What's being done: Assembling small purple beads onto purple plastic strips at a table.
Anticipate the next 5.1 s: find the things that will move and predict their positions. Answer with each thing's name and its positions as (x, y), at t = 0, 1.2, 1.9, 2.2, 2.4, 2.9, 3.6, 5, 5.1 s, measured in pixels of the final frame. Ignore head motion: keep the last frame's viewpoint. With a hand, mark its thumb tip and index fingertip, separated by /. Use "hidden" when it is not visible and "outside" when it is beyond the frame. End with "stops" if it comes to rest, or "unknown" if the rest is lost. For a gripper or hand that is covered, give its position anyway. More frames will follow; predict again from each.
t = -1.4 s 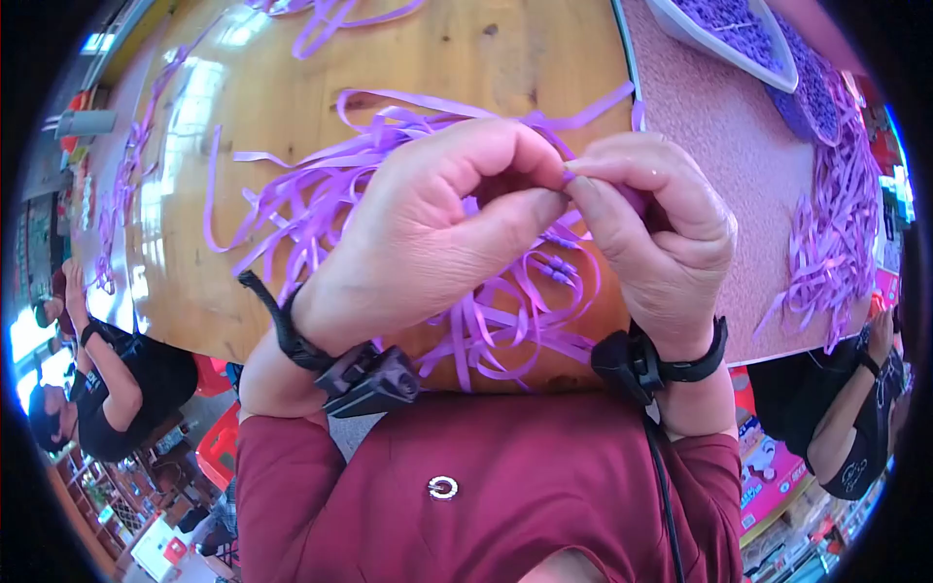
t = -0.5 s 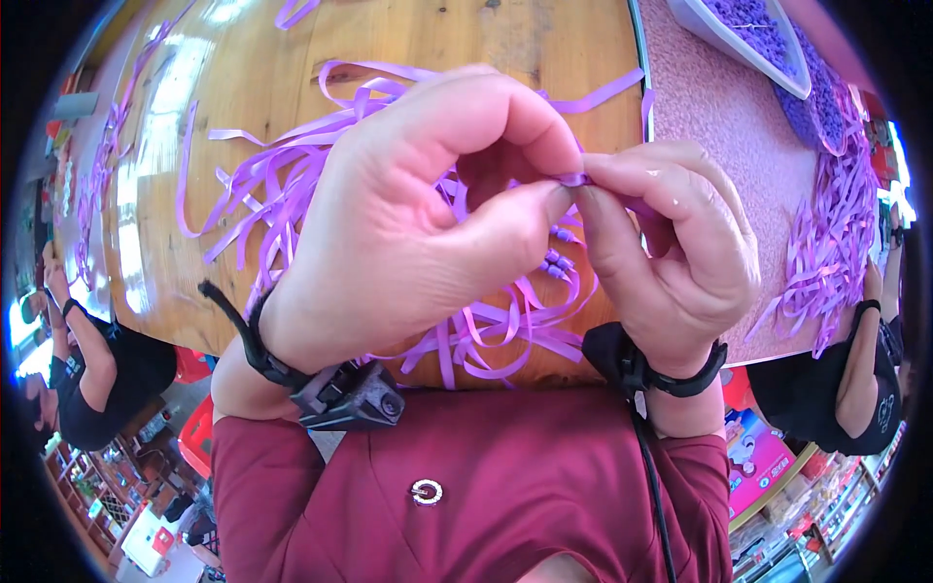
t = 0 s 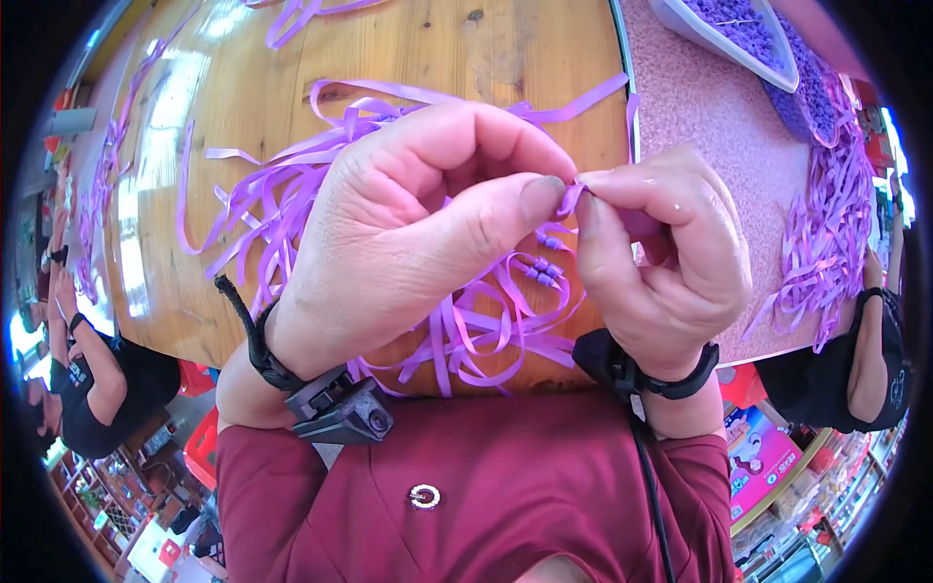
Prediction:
purple ribbon with bead clasps: (571, 195) (544, 189) (600, 263) (711, 387) (673, 345) (458, 408) (384, 332) (386, 222) (387, 222)
left hand: (540, 177)/(559, 162) (482, 179)/(495, 163) (552, 285)/(548, 246) (647, 408)/(662, 356) (439, 333)/(457, 326) (182, 378)/(184, 370) (402, 373)/(369, 361) (340, 213)/(365, 186) (339, 222)/(359, 184)
right hand: (597, 189)/(602, 178) (585, 213)/(592, 192) (651, 298)/(630, 254) unknown

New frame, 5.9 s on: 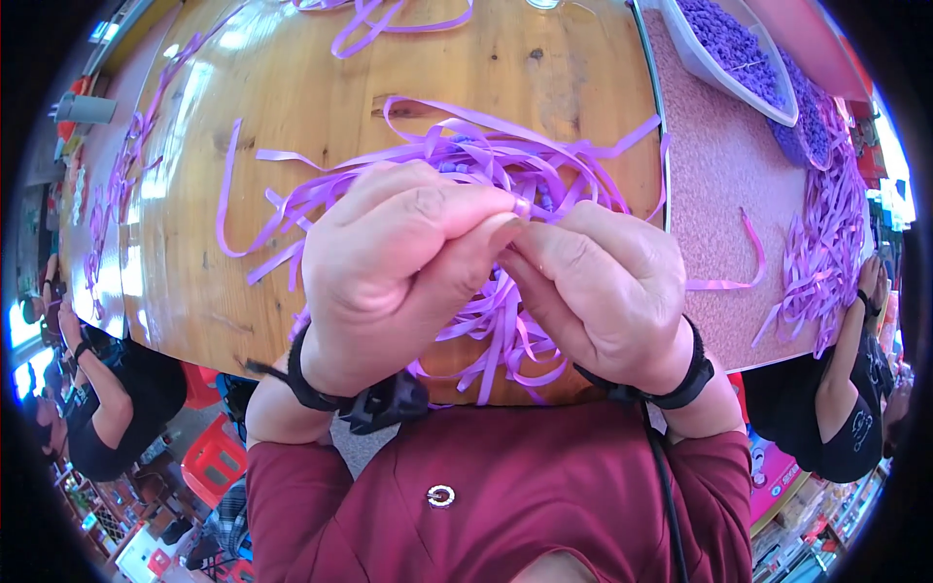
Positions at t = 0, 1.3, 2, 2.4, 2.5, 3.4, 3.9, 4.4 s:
purple ribbon with bead clasps: (528, 210) (503, 233) (528, 235) (544, 232) (539, 238) (516, 242) (518, 236) (530, 239)
left hand: (503, 225)/(500, 210) (497, 236)/(507, 224) (505, 254)/(507, 228) (512, 247)/(514, 224) (509, 236)/(515, 224) (493, 252)/(482, 230) (484, 247)/(481, 223) (503, 248)/(506, 193)
right hand: (525, 257)/(524, 236) (544, 252)/(520, 227) (542, 235)/(542, 219) (550, 244)/(558, 221) (554, 243)/(557, 226) (534, 264)/(535, 227) (544, 252)/(545, 229) (550, 250)/(554, 235)

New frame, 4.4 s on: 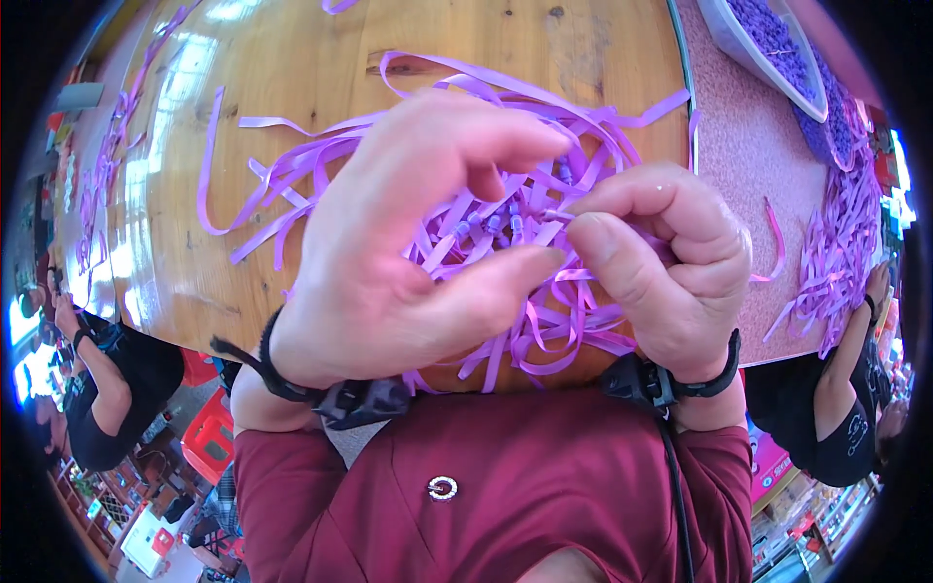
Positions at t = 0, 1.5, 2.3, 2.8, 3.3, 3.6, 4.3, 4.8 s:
purple ribbon with bead clasps: (558, 216) (585, 236) (679, 423) (645, 386) (576, 417) (498, 385) (508, 391) (739, 306)
left hand: (528, 226)/(535, 158) (150, 165)/(204, 152) (636, 431)/(676, 405) (426, 397)/(427, 394) (105, 345)/(106, 335) (86, 375)/(76, 356) (90, 377)/(97, 346) (667, 459)/(701, 257)
right hand: (581, 231)/(587, 213) (684, 378)/(683, 279) (712, 448)/(690, 416) (795, 357)/(773, 368) (870, 340)/(861, 338) (874, 336)/(879, 317) (870, 285)/(857, 260) (756, 335)/(739, 267)

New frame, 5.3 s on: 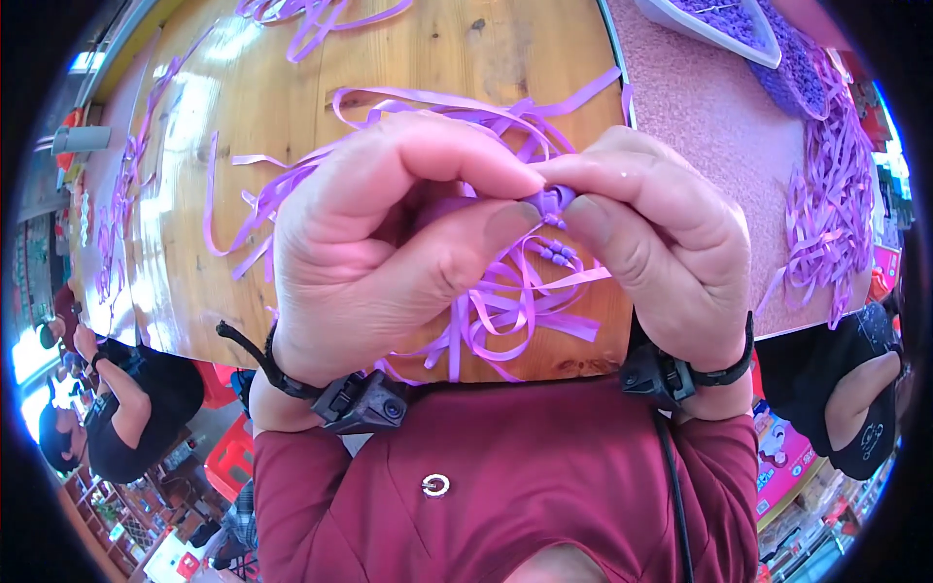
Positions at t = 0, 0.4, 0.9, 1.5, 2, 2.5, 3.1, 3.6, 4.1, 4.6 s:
purple ribbon with bead clasps: (553, 200) (540, 202) (548, 201) (547, 205) (545, 203) (545, 207) (555, 220) (563, 241) (558, 225) (543, 222)
left hand: (498, 221)/(497, 182) (491, 212)/(498, 191) (498, 217)/(509, 195) (504, 223)/(519, 202) (504, 212)/(519, 177) (483, 238)/(517, 181) (491, 262)/(524, 195) (505, 270)/(548, 225) (521, 242)/(544, 196) (532, 246)/(532, 193)
right hand: (573, 213)/(542, 173) (559, 219)/(538, 177) (563, 215)/(535, 176) (553, 224)/(535, 194) (549, 219)/(545, 192) (536, 234)/(543, 200) (525, 247)/(548, 209) (523, 255)/(562, 237) (548, 221)/(552, 214) (560, 209)/(549, 211)

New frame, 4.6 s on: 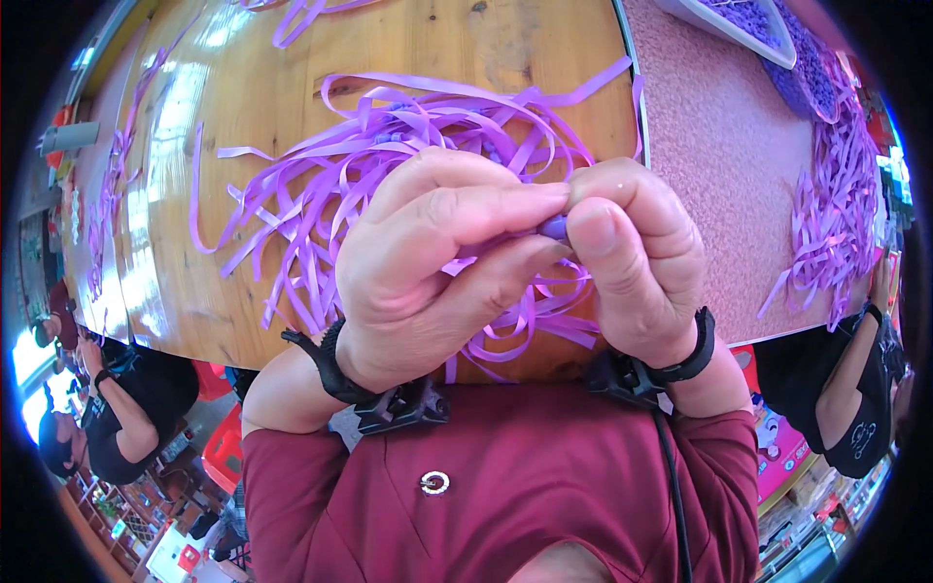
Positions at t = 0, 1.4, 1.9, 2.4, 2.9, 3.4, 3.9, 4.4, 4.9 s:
purple ribbon with bead clasps: (555, 229) (567, 242) (566, 228) (575, 234) (566, 243) (570, 237) (553, 218) (549, 215) (562, 211)
left hand: (540, 253)/(544, 196) (528, 241)/(556, 223) (538, 232)/(551, 218) (560, 244)/(570, 216) (552, 268)/(557, 220) (558, 243)/(572, 217) (532, 226)/(539, 206) (543, 229)/(542, 201) (533, 233)/(553, 194)
right hand: (576, 217)/(561, 217) (556, 221)/(581, 224) (564, 203)/(562, 205) (611, 194)/(557, 222) (614, 230)/(561, 228) (612, 182)/(540, 236) (596, 197)/(565, 203) (577, 210)/(541, 217) (613, 164)/(557, 245)

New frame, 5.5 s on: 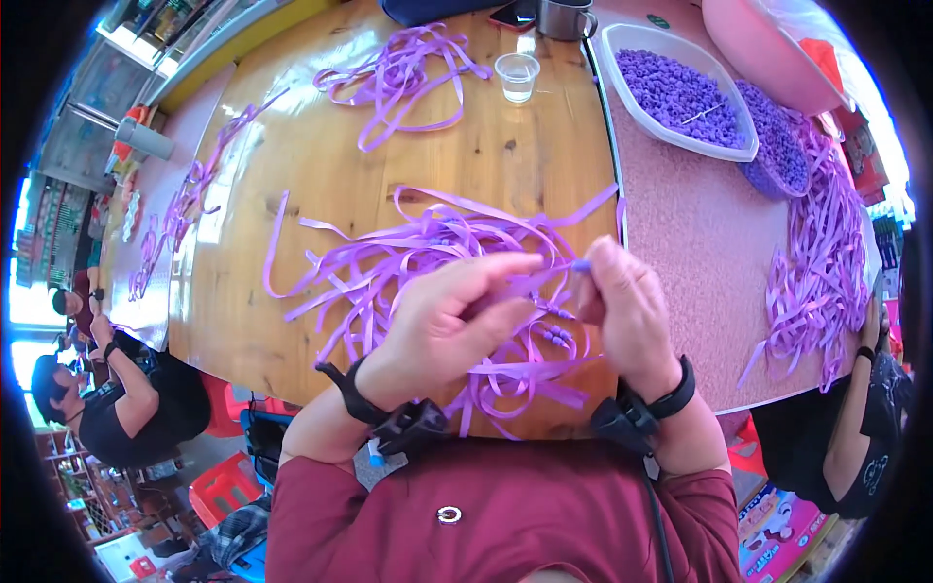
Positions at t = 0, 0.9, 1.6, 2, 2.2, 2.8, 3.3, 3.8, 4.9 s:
purple ribbon with bead clasps: (569, 268) (261, 57) hidden hidden hidden hidden hidden hidden hidden
purple ribbon with bead clasps: hidden (546, 221) (521, 245) (512, 218) (479, 239) (546, 276) (545, 317) (531, 213) (627, 231)
left hand: (518, 303)/(529, 266) outside (449, 208)/(451, 179) (421, 259)/(424, 240) (429, 265)/(434, 232) (385, 289)/(400, 275) (488, 342)/(499, 331) (367, 205)/(374, 208) (593, 234)/(600, 242)
right hand: (602, 243)/(580, 292) (573, 232)/(567, 205) (547, 268)/(543, 259) (713, 198)/(685, 187) (606, 268)/(584, 264) (829, 288)/(826, 257) (613, 318)/(605, 268) (707, 239)/(684, 247) (662, 233)/(653, 227)

